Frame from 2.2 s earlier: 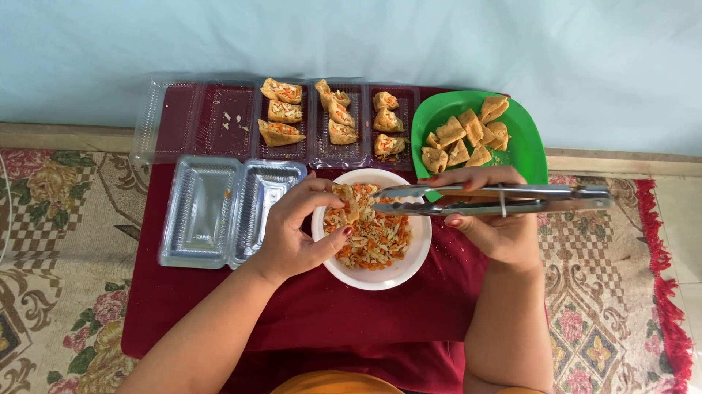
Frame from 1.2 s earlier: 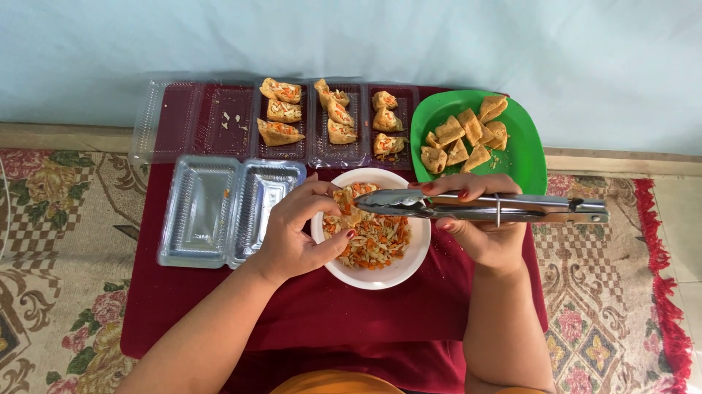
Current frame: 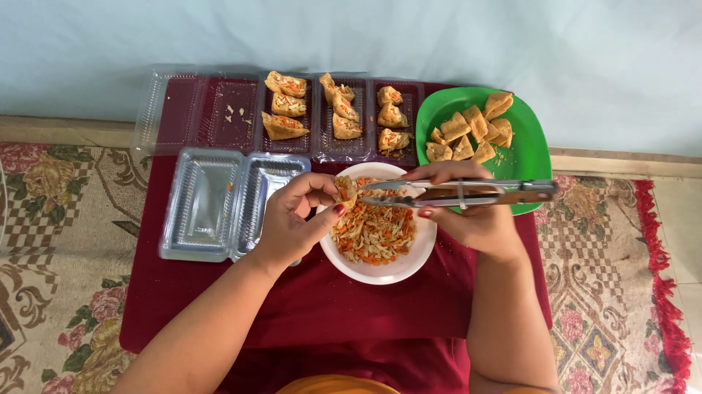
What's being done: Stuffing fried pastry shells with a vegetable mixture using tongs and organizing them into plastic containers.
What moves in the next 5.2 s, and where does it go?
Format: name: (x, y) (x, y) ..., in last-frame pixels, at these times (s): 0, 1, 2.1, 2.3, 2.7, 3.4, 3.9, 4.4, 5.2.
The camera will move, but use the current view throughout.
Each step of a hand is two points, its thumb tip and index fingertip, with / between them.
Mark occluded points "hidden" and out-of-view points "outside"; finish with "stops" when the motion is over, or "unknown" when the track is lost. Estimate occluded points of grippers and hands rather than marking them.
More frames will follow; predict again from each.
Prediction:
metal tongs: (456, 193) (450, 226) (499, 209) (496, 212) (497, 209) (464, 208) (492, 193) (493, 198) (488, 201)
fried pastry shell: (344, 193) (350, 201) (357, 205) (357, 205) (357, 207) (351, 198) (354, 199) (354, 200) (342, 193)
left hand: (347, 210)/(339, 195) (353, 220)/(344, 197) (354, 235)/(345, 183) (357, 236)/(348, 184) (357, 236)/(350, 188) (352, 223)/(349, 199) (354, 225)/(344, 206) (353, 223)/(345, 206) (327, 202)/(339, 185)
right hand: (421, 209)/(438, 184) (422, 246)/(416, 225) (447, 224)/(472, 203) (446, 227)/(468, 208) (451, 228)/(475, 202) (431, 231)/(432, 205) (441, 212)/(459, 190) (445, 212)/(478, 186) (440, 214)/(467, 191)

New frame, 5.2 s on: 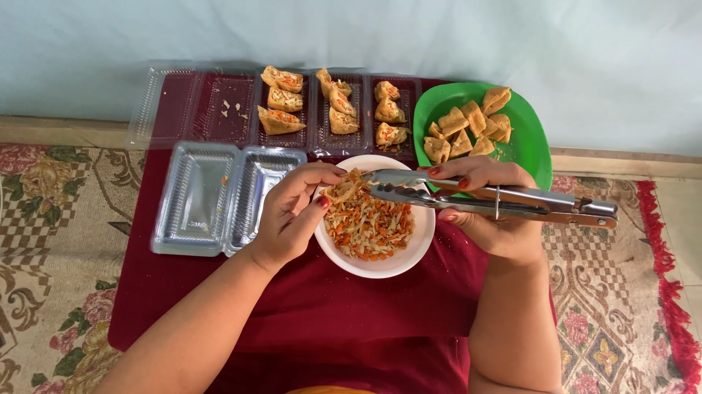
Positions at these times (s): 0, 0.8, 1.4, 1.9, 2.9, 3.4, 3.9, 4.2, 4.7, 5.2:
metal tongs: (489, 198) (485, 198) (482, 188) (459, 207) (471, 155) (469, 176) (491, 175) (480, 192) (462, 203) (457, 207)
fried pastry shell: (342, 189) (370, 247) (367, 244) (369, 242) (364, 202) (351, 194) (353, 189) (351, 192) stops
left hand: (327, 198)/(339, 182) (343, 200)/(348, 198) (363, 255)/(363, 238) (362, 246)/(355, 240) (346, 211)/(364, 202) (328, 202)/(340, 198) (328, 201)/(344, 206) (330, 201)/(345, 204) (334, 201)/(340, 199) (334, 196)/(339, 192)
right hand: (441, 212)/(468, 188) (436, 214)/(457, 188) (442, 209)/(457, 180) (432, 242)/(432, 207) (447, 171)/(466, 140) (437, 197)/(450, 167) (452, 193)/(476, 167) (439, 209)/(467, 182) (420, 217)/(444, 200) (412, 219)/(439, 199)

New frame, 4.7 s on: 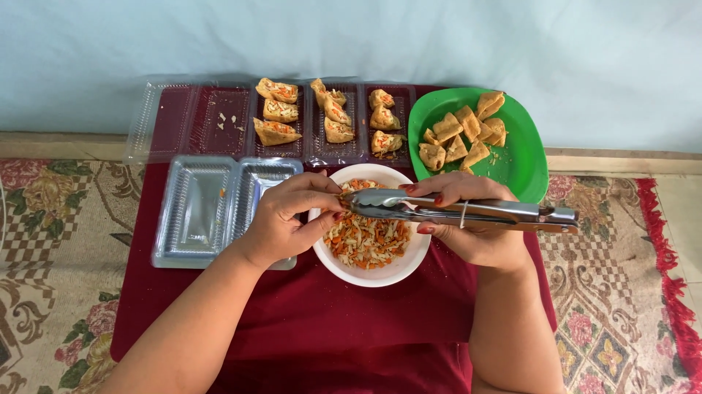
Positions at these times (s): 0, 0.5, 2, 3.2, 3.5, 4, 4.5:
metal tongs: (461, 210) (456, 214) (465, 217) (482, 214) (459, 201) (500, 200) (447, 219)
left hand: (335, 210)/(341, 208) (334, 205)/(339, 201) (331, 199)/(335, 198) (329, 198)/(333, 197) (328, 197)/(331, 191) (330, 200)/(334, 194) (334, 202)/(336, 183)
right hand: (419, 225)/(443, 207) (411, 227)/(438, 207) (416, 227)/(447, 211) (431, 229)/(463, 205) (423, 215)/(439, 193) (453, 216)/(489, 195) (406, 230)/(438, 211)

